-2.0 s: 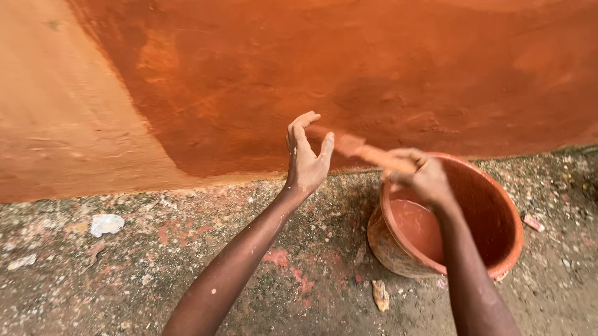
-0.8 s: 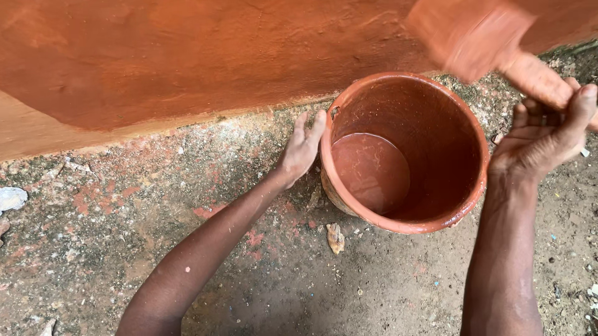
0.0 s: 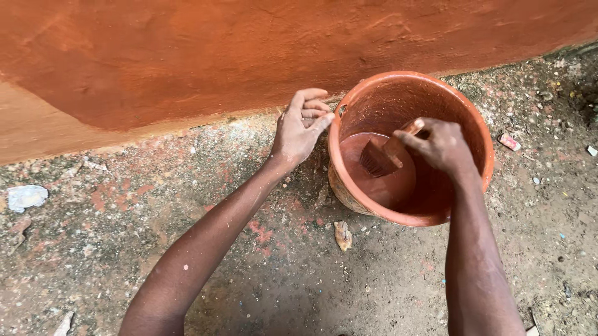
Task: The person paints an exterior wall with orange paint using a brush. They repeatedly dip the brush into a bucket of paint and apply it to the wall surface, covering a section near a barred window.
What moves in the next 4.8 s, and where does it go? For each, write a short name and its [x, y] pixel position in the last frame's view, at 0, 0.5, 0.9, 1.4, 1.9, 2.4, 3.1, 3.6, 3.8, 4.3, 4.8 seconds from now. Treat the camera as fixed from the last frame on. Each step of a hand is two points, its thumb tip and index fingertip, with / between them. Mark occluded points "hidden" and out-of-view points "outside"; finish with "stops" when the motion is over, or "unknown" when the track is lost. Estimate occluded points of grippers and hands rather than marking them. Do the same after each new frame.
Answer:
paint-covered flat paintbrush: [392, 149] [404, 125] [387, 135] [386, 85] [245, 40] outside outside outside outside outside [78, 57]
left hand: [330, 116]/[323, 95] [335, 112]/[330, 125] [314, 94]/[324, 103] [298, 104]/[302, 89] [272, 70]/[267, 20] [214, 36]/outside [231, 47]/[205, 24] [226, 51]/[205, 25] [203, 50]/[178, 10] outside [96, 109]/[88, 71]
right hand: [400, 136]/[409, 138] [438, 87]/[439, 97] [378, 105]/[391, 93] [379, 45]/[402, 48] [256, 43]/[264, 19] [261, 41]/[272, 4] [265, 46]/[288, 17] [224, 53]/[225, 26] [209, 49]/[204, 25] [191, 49]/[192, 53] [157, 70]/[167, 71]

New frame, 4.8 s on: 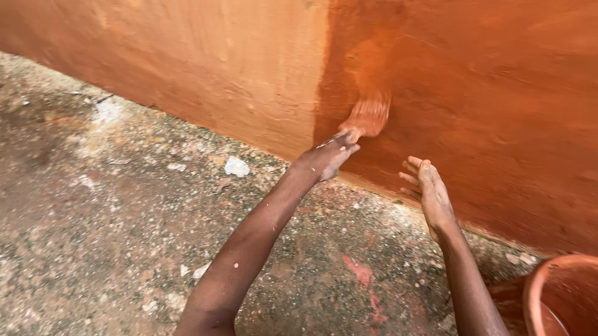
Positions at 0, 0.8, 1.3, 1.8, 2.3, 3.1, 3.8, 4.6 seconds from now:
paint-covered flat paintbrush: [361, 123] [340, 115] [338, 49] [337, 64] [362, 133] [368, 160] [410, 114] [457, 133]
left hand: [344, 154]/[359, 133] [319, 134]/[328, 121] [321, 100]/[333, 72] [311, 105]/[331, 77] [330, 156]/[350, 142] [364, 173]/[367, 161] [400, 143]/[412, 122] [437, 174]/[444, 158]
right hand: [427, 163]/[412, 160] [375, 158]/[369, 153] [400, 146]/[384, 140] [398, 147]/[382, 143] [390, 150]/[375, 147] [413, 146]/[394, 144] [445, 156]/[423, 153] [466, 171]/[442, 168]

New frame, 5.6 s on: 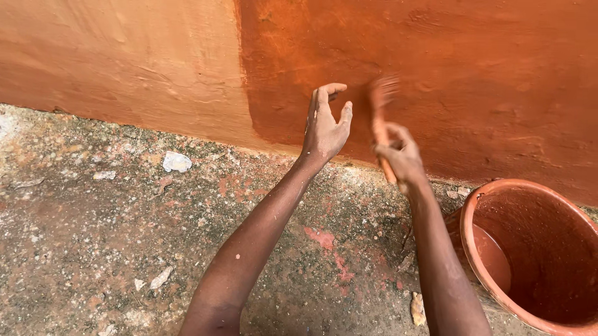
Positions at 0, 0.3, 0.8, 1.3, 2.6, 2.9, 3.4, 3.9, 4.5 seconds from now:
paint-covered flat paintbrush: [377, 119] [449, 116] [356, 132] [287, 133] [249, 67] [254, 77] [267, 100] [276, 105] [304, 48]
left hand: [348, 105]/[340, 87] [323, 103]/[316, 86] [351, 141]/[335, 165] [287, 141]/[288, 153] [237, 85]/[249, 91] [246, 98]/[261, 107] [269, 103]/[274, 125] [273, 116]/[280, 133] [291, 77]/[304, 86]
right hand: [377, 151]/[387, 128] [435, 138]/[447, 125] [351, 159]/[364, 138] [298, 166]/[301, 146] [291, 171]/[294, 159] [291, 174]/[293, 162] [307, 177]/[307, 164] [308, 178]/[309, 164] [315, 175]/[318, 161]

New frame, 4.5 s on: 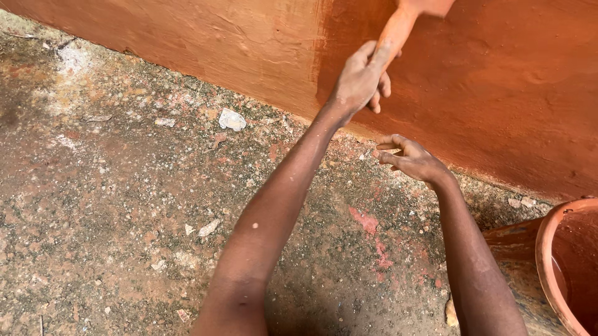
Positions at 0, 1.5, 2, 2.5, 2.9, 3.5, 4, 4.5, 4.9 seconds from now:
paint-covered flat paintbrush: [409, 11] [357, 118] [393, 157] [410, 166] [422, 166] [427, 169] [468, 180] [477, 181] [428, 164]
left hand: [387, 44]/[395, 57] [359, 142]/[353, 159] [389, 197]/[377, 196] [337, 170]/[328, 170] [338, 179]/[330, 177] [353, 176]/[341, 168] [365, 140]/[352, 136] [368, 163]/[361, 166] [368, 170]/[355, 168]
right hand: [377, 156]/[380, 142] [372, 163]/[366, 177] [388, 174]/[395, 176] [395, 198]/[395, 181] [414, 188]/[426, 183] [417, 182]/[439, 174] [459, 189]/[453, 191] [456, 187]/[463, 189] [427, 190]/[445, 180]

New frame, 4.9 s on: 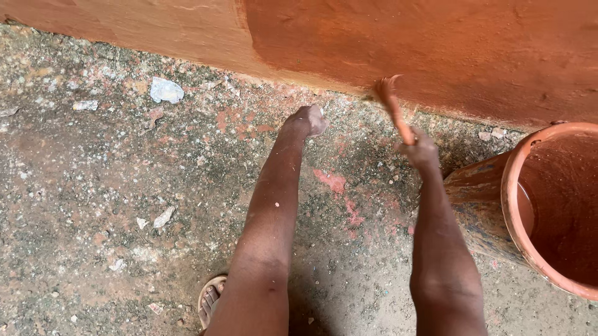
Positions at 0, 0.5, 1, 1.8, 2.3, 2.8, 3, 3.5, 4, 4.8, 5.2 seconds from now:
paint-covered flat paintbrush: [392, 106] [406, 107] [433, 108] [394, 111] [442, 113] [349, 123] [433, 142] [339, 100] [331, 102] [320, 112] [396, 137]
left hand: [328, 123]/[316, 123] [311, 130]/[305, 126] [290, 43]/[301, 58] [286, 44]/[321, 67] [272, 3]/[288, 21] outside/[253, 27] [234, 0]/[242, 29] [240, 28]/[259, 53] [234, 37]/[252, 61] [246, 47]/[263, 72] [268, 55]/[280, 79]
right hand: [393, 136]/[411, 121] [401, 136]/[417, 123] [413, 120]/[420, 121] [394, 136]/[403, 130] [432, 125]/[435, 133] [359, 153]/[370, 138] [405, 141]/[414, 142] [344, 131]/[354, 116] [331, 130]/[344, 120] [330, 139]/[342, 123] [373, 134]/[386, 136]

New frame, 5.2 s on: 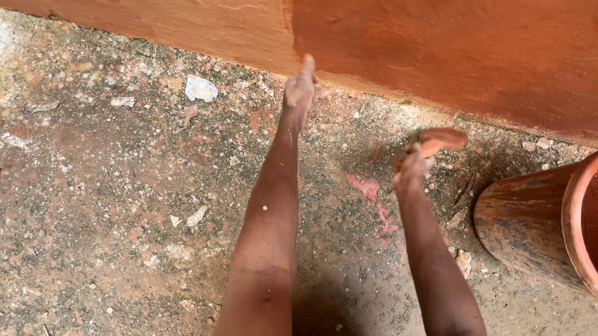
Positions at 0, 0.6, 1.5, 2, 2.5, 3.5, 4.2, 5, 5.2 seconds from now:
paint-covered flat paintbrush: [435, 144] [348, 97] [287, 74] [314, 80] [369, 104] [299, 66] [324, 63] [301, 60] [386, 59]
left hand: [309, 56]/[318, 81] [354, 106]/[340, 116] [314, 101]/[305, 106] [311, 107]/[307, 107] [359, 99]/[347, 97] [318, 94]/[312, 92] [341, 90]/[323, 74] [330, 84]/[320, 83] [399, 87]/[391, 84]
right hand: [410, 140]/[423, 141] [324, 142]/[349, 116] [372, 132]/[372, 128] [382, 125]/[379, 120] [389, 126]/[386, 121] [389, 135]/[389, 133] [379, 139]/[375, 136] [370, 140]/[368, 138] [364, 141]/[362, 139]

